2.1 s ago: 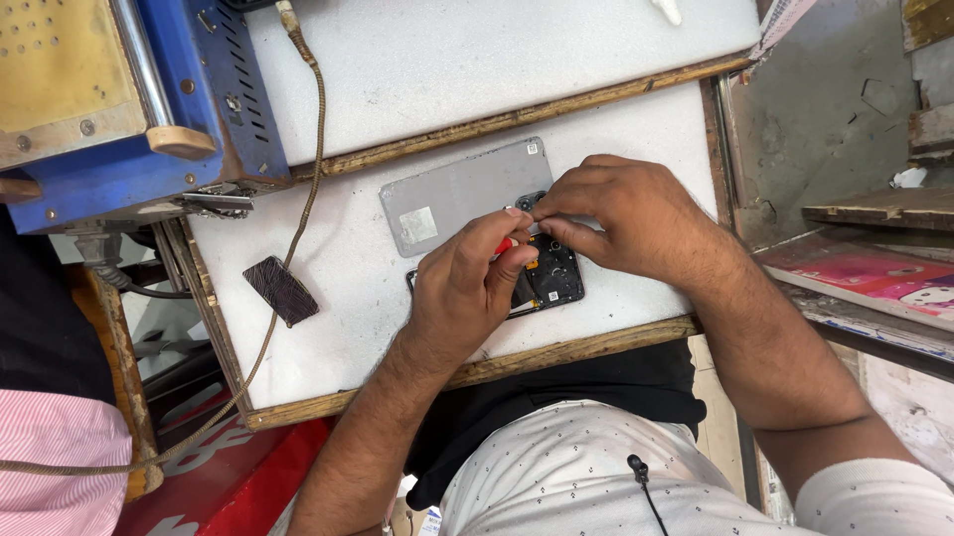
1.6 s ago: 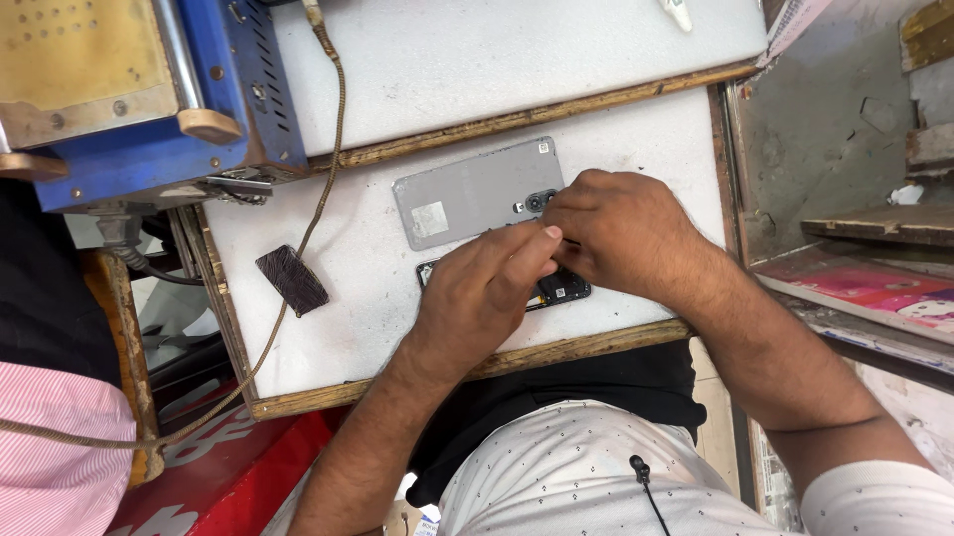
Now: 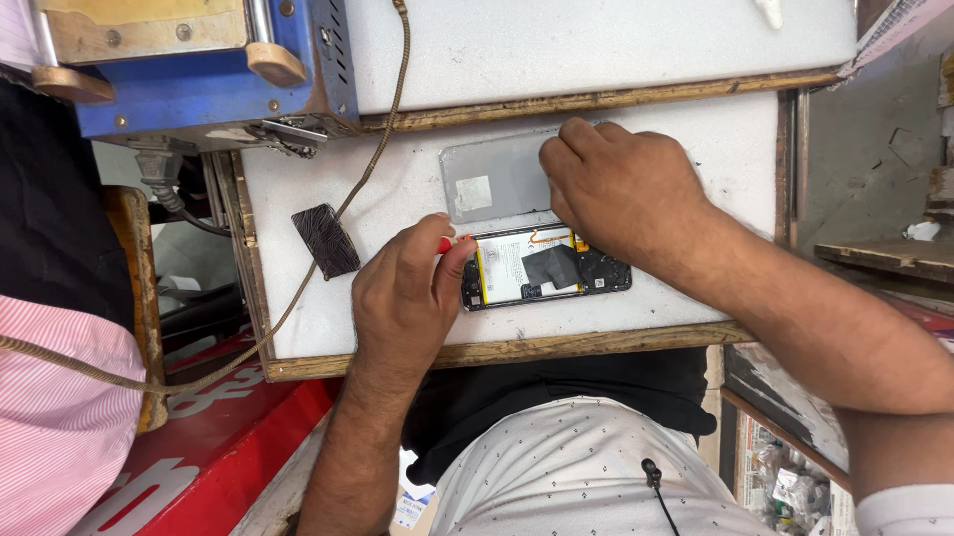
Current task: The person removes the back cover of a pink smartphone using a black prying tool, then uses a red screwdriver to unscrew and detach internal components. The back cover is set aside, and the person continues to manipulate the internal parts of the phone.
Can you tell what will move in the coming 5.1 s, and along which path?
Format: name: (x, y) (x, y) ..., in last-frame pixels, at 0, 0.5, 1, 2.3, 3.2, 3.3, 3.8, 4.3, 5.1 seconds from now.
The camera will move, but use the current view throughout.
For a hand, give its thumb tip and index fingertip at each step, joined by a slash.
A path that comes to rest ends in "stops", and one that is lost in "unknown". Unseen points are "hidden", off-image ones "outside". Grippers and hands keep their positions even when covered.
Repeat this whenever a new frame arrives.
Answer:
red screwdriver: (444, 246) (456, 235) (396, 212) (460, 190) (371, 259) (373, 255) (383, 253) (392, 250) (446, 243)
left hand: (472, 246)/(437, 217) (480, 237)/(450, 199) (427, 233)/(444, 190) (512, 241)/(473, 209) (399, 255)/(328, 227) (403, 251)/(330, 219) (416, 245)/(363, 221) (423, 244)/(378, 223) (469, 238)/(472, 223)
right hand: (559, 183)/(570, 162) (522, 279)/(519, 254) (497, 344)/(480, 312) (510, 334)/(482, 313) (466, 242)/(467, 225) (470, 243)/(469, 228) (468, 242)/(467, 227) (467, 240)/(468, 227) (485, 241)/(481, 231)

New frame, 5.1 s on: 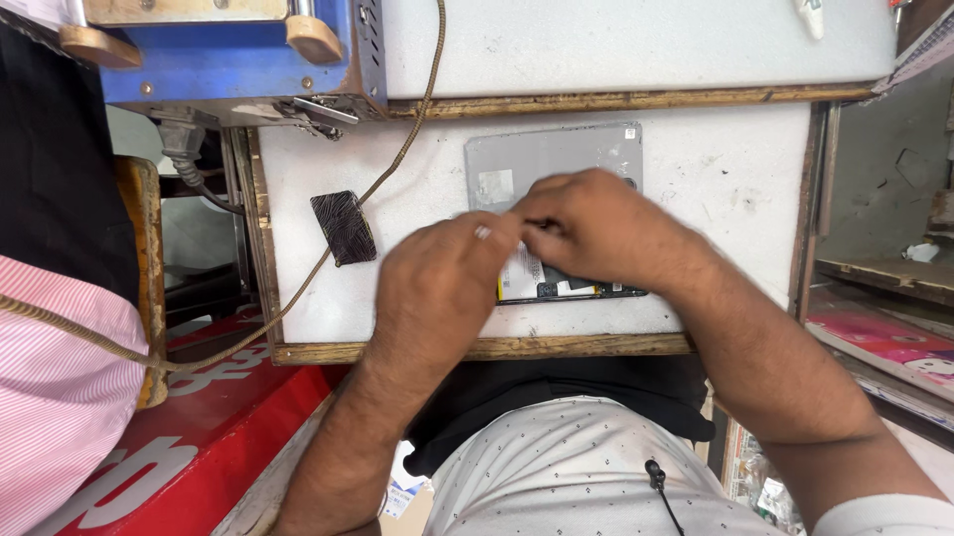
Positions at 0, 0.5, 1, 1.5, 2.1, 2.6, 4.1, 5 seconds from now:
red screwdriver: (483, 234) hidden hidden hidden (462, 227) (428, 239) (447, 234) (461, 229)
left hand: (505, 230)/(512, 215) (489, 241)/(514, 205) (502, 233)/(488, 202) (512, 230)/(477, 228) (480, 228)/(457, 181) (447, 235)/(414, 191) (464, 231)/(438, 193) (507, 225)/(502, 207)
right hand: (515, 236)/(511, 225) (523, 260)/(534, 238) (522, 257)/(521, 245) (517, 255)/(521, 240) (518, 255)/(509, 231) (489, 238)/(495, 221) (510, 229)/(504, 222) (505, 238)/(506, 220)

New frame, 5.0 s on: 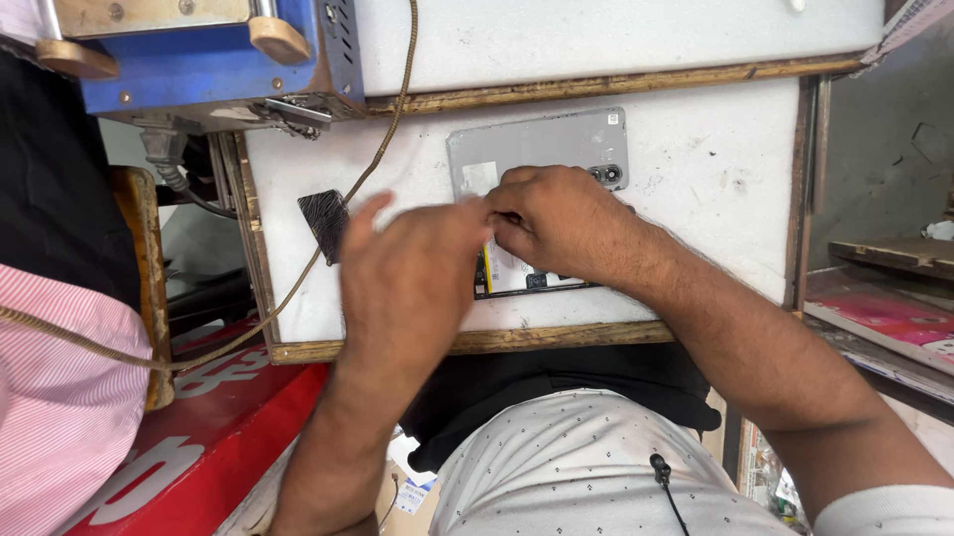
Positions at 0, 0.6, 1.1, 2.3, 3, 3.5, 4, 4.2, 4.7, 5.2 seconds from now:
red screwdriver: (441, 224) (450, 220) hidden (416, 243) (434, 229) (445, 220) (455, 226) (460, 229) (441, 213) (395, 220)
left hand: (484, 219)/(477, 201) (475, 222)/(441, 204) (475, 232)/(459, 212) (440, 233)/(413, 211) (479, 231)/(456, 191) (474, 227)/(436, 207) (468, 227)/(467, 201) (468, 225)/(459, 186) (474, 222)/(432, 189) (432, 212)/(377, 193)
right hand: (490, 231)/(491, 213) (490, 232)/(489, 214) (492, 234)/(487, 207) (500, 209)/(489, 193) (496, 250)/(500, 217) (494, 251)/(497, 220) stops

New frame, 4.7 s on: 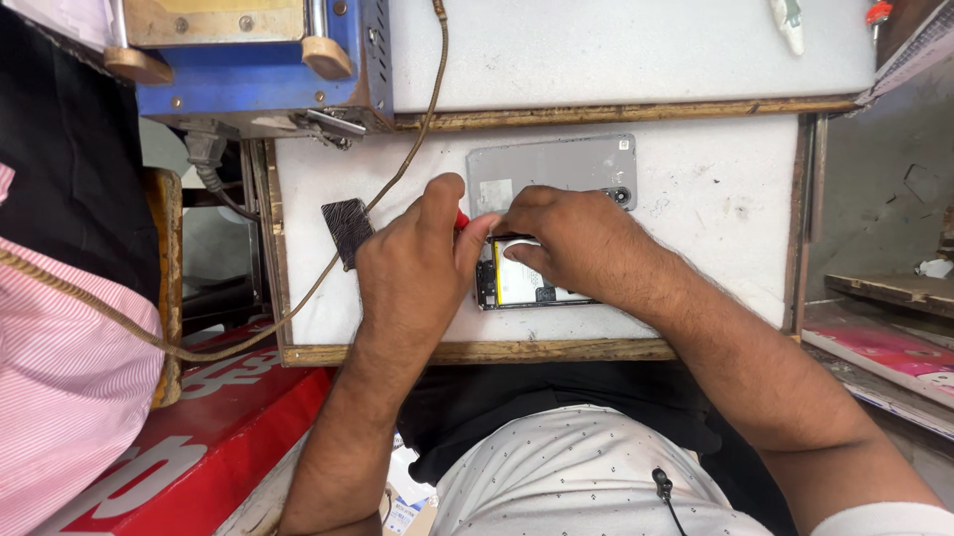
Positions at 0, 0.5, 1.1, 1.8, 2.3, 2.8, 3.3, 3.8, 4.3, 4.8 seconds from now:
red screwdriver: (461, 220) (416, 225) (467, 275) (410, 262) (460, 246) (469, 244) (483, 246) (497, 249) (492, 252) (465, 244)
opened smartphone with exposed battery: (540, 286) (540, 286) (543, 278) (577, 249) (578, 248) (579, 252) (577, 249) (588, 248) stops
left hand: (491, 231)/(453, 197) (451, 220)/(401, 199) (489, 274)/(483, 269) (442, 250)/(393, 231) (493, 240)/(456, 215) (501, 242)/(474, 209) (501, 251)/(503, 242) (490, 253)/(493, 235) (506, 248)/(511, 222) (496, 227)/(462, 220)
right hand: (507, 259)/(507, 227) (512, 261)/(506, 232) (506, 260)/(503, 231) (520, 295)/(513, 195) (574, 312)/(571, 234) (604, 310)/(619, 258) (600, 305)/(617, 262) (524, 296)/(524, 271) (514, 263)/(516, 239) (515, 264)/(515, 242)

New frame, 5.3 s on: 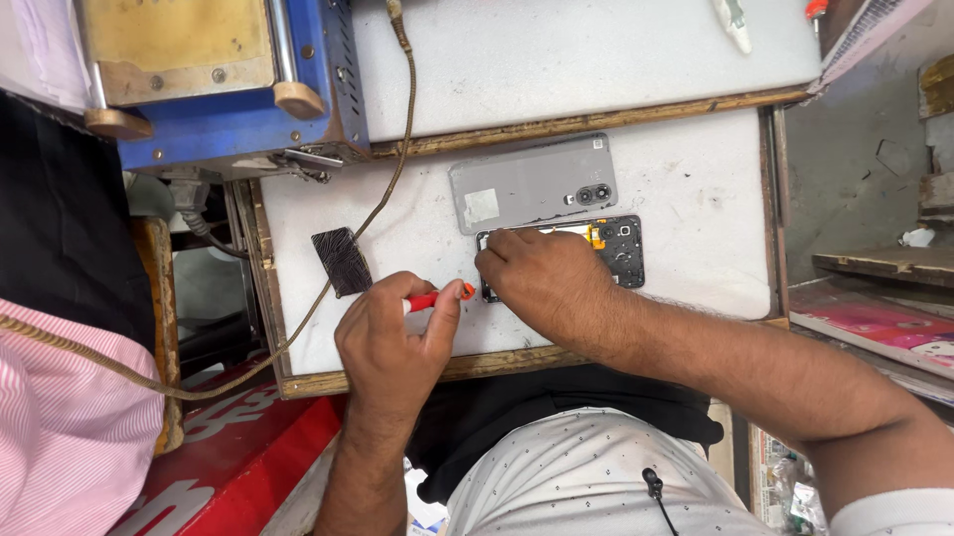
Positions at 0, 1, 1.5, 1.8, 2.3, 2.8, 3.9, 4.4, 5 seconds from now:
red screwdriver: (428, 301) (479, 289) (470, 289) (488, 325) hidden hidden (435, 306) (434, 323) (448, 314)
left hand: (458, 288)/(416, 283) (497, 297)/(469, 273) (477, 305)/(452, 293) (487, 325)/(490, 309) (490, 302)/(516, 283) (509, 291)/(485, 256) (472, 301)/(433, 277) (469, 316)/(435, 297) (477, 309)/(446, 290)
right hand: (506, 283)/(505, 269) (529, 212)/(525, 189) (525, 426)/(521, 414) (506, 474)/(500, 460) (512, 515)/(501, 501) (536, 362)/(521, 344) (506, 307)/(498, 288) (509, 302)/(504, 281) (531, 211)/(529, 188)

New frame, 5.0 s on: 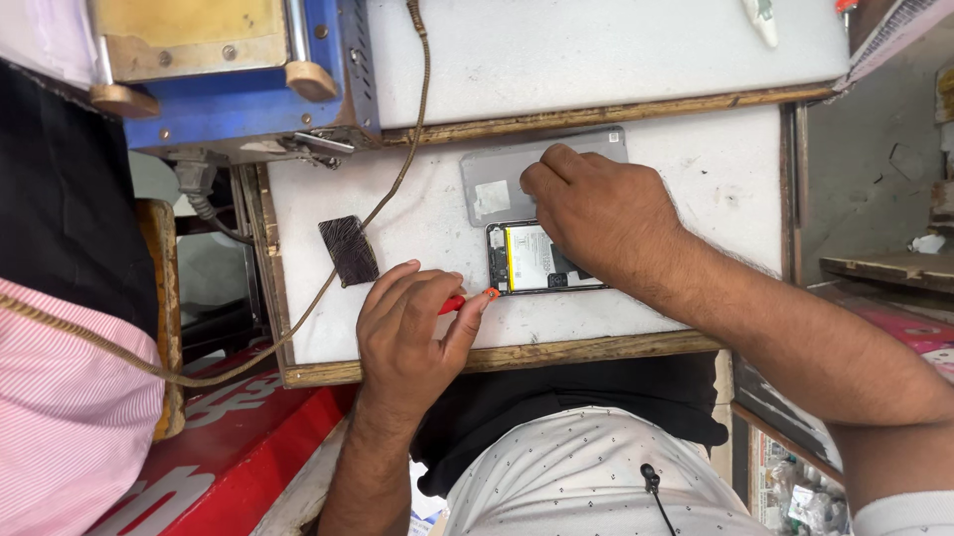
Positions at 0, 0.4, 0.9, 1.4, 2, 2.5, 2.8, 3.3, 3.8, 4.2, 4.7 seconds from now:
red screwdriver: (455, 302) (459, 291) hidden hidden hidden (497, 280) (504, 278) (501, 278) (498, 278) (496, 278) (445, 309)
left hand: (484, 298)/(453, 277) (487, 287)/(456, 266) (518, 295)/(538, 277) (524, 287)/(508, 259) (501, 293)/(520, 272) (498, 307)/(529, 275) (504, 302)/(526, 274) (496, 298)/(518, 271) (488, 298)/(513, 263) (516, 281)/(483, 261) (481, 304)/(443, 292)
right hand: (542, 200)/(540, 175) (560, 231)/(572, 223) (552, 294)/(557, 281) (548, 308)/(545, 295) (552, 305)/(541, 286) (566, 310)/(547, 287) (559, 313)/(545, 291) (561, 300)/(554, 283) (524, 297)/(523, 276) (517, 293)/(515, 272) (513, 295)/(513, 281)

